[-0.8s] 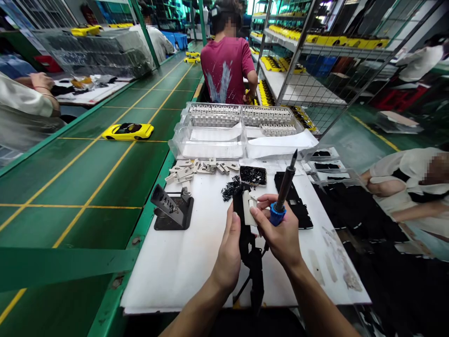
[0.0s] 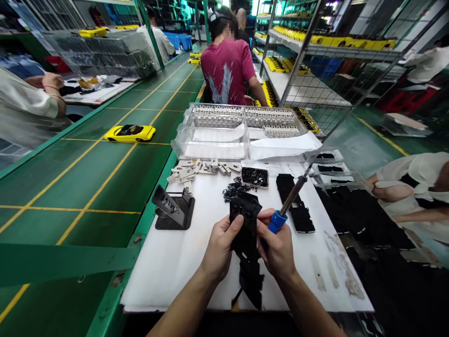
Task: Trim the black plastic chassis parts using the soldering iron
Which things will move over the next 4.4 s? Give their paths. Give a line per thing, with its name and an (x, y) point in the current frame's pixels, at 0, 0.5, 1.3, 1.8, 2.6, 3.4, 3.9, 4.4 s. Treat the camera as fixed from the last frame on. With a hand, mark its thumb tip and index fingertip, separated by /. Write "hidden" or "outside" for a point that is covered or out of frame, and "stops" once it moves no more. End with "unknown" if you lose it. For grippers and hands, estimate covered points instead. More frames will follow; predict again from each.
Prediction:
blue-handled soldering iron: (281, 215) (276, 222) (296, 230) (301, 231) (302, 238) (301, 240) (281, 243) (281, 245)
black plastic chassis: (247, 245) (228, 252) (190, 267) (214, 257) (218, 256) (212, 255) (207, 266) (205, 266)
left hand: (242, 216)/(246, 204) (240, 215)/(249, 214) (227, 229)/(216, 239) (234, 233)/(225, 242) (237, 237)/(225, 242) (234, 230)/(218, 239) (237, 236)/(219, 243) (237, 236)/(218, 243)
right hand: (256, 219)/(256, 219) (251, 230)/(257, 223) (303, 240)/(315, 223) (314, 242)/(318, 245) (314, 246)/(332, 253) (310, 245)/(331, 255) (292, 253)/(303, 260) (291, 254)/(305, 262)

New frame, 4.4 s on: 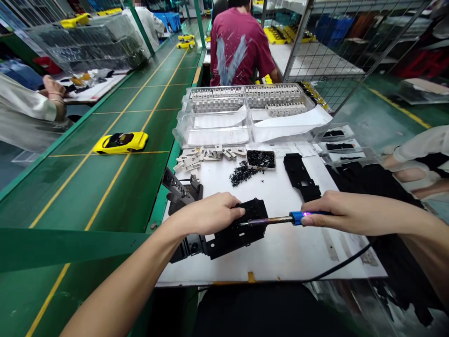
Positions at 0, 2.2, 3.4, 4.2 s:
blue-handled soldering iron: (293, 218) (337, 180) (268, 172) (290, 175)
black plastic chassis: (221, 232) outside hidden hidden
black plastic chassis: (302, 177) (299, 181) (236, 241) (258, 235)
left hand: (248, 211)/(231, 220) (204, 251)/(207, 227) (220, 218)/(230, 205) (257, 207)/(274, 206)
right hand: (304, 224)/(318, 232) (307, 206)/(318, 210) (261, 182)/(261, 183) (267, 187)/(266, 192)

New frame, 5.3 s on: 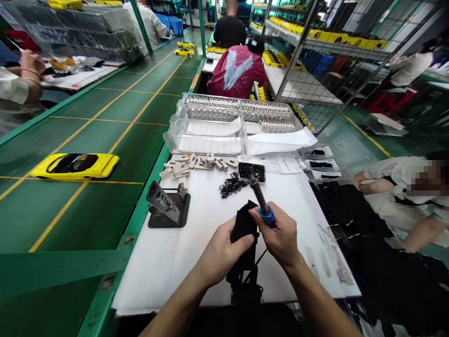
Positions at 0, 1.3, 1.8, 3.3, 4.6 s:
blue-handled soldering iron: (265, 210) (270, 204) (255, 213) (264, 216) (260, 207)
black plastic chassis: (245, 257) (247, 262) (239, 264) (215, 269) (242, 259)
left hand: (258, 234)/(257, 231) (255, 220)/(253, 230) (246, 220)/(242, 232) (214, 227)/(215, 238) (246, 223)/(248, 230)
right hand: (255, 213)/(254, 217) (260, 215)/(264, 217) (250, 218)/(249, 219) (260, 220)/(261, 221) (249, 218)/(250, 219)

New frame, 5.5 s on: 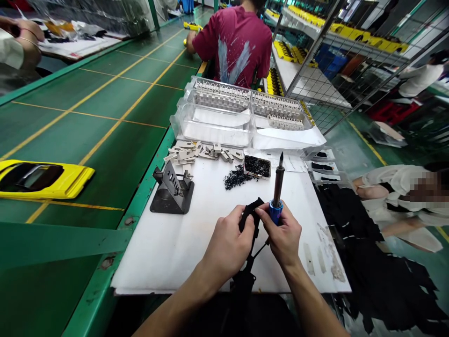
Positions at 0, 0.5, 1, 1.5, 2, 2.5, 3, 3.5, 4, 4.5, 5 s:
blue-handled soldering iron: (276, 205) (270, 208) (283, 202) (269, 211) (261, 213) (264, 215) (269, 201) (261, 163) (274, 159) (274, 157) (269, 184)
black plastic chassis: (246, 253) (244, 249) (244, 256) (203, 244) (204, 248) (203, 251) (221, 245) (223, 243) (228, 244) (230, 243) (238, 244)
left hand: (254, 216)/(255, 227) (253, 214)/(252, 221) (251, 216)/(253, 229) (225, 207)/(214, 226) (225, 217)/(221, 238) (226, 235)/(216, 250) (237, 223)/(229, 240) (222, 210)/(220, 219) (231, 203)/(231, 210) (235, 201)/(230, 207) (242, 203)/(236, 205)
right hand: (260, 209)/(260, 213) (260, 210)/(259, 212) (274, 207)/(275, 218) (265, 208)/(273, 222) (260, 210)/(268, 223) (261, 210)/(272, 223) (264, 195)/(270, 208) (260, 171)/(260, 173) (265, 165)/(265, 166) (266, 162)/(266, 164) (252, 190)/(251, 191)

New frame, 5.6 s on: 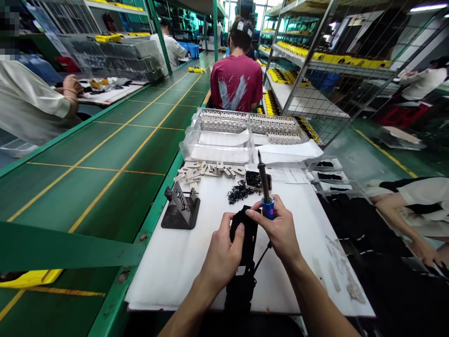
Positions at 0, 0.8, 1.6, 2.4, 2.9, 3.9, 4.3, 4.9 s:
blue-handled soldering iron: (267, 203) (266, 205) (289, 213) (280, 216) (273, 214) (262, 220) (261, 221) (239, 174)
black plastic chassis: (242, 260) (243, 266) (257, 265) (248, 266) (226, 260) (206, 262) (204, 263) (219, 264)
left hand: (245, 225)/(243, 226) (245, 228)/(239, 236) (258, 232)/(249, 240) (249, 230)/(244, 239) (228, 213)/(228, 233) (229, 236)/(220, 252) (226, 240)/(219, 255) (206, 219)/(220, 224)
right hand: (250, 209)/(254, 209) (248, 220)/(260, 222) (268, 223)/(273, 227) (257, 224)/(263, 227) (259, 216)/(273, 231) (258, 213)/(268, 226) (257, 214)/(268, 226) (237, 179)/(239, 181)

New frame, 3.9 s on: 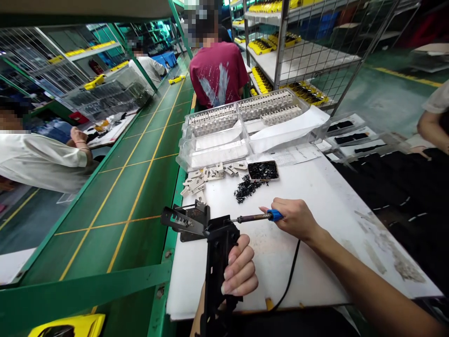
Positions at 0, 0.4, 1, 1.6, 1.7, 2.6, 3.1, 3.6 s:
blue-handled soldering iron: (270, 215) (270, 217) (239, 172) (277, 202) (274, 209) (283, 210) (275, 214) (287, 221)
black plastic chassis: (219, 273) (219, 274) (234, 272) (246, 249) (254, 247) (271, 246) (266, 245) (270, 251)
beige plastic insert: hidden hidden hidden (247, 201) (248, 209) (255, 208) (254, 210) hidden
left hand: (236, 243)/(234, 259) (234, 247)/(234, 261) (212, 229)/(228, 230) (226, 217)/(249, 216) (225, 209)/(254, 204) (238, 208)/(262, 199) (240, 211)/(265, 203) (256, 221)/(259, 211)
right hand: (264, 210)/(278, 220) (264, 211)/(279, 220) (238, 177)/(241, 179) (254, 206)/(262, 209) (254, 216)/(262, 219) (261, 218)/(268, 220) (259, 222)/(267, 225) (272, 224)/(272, 234)

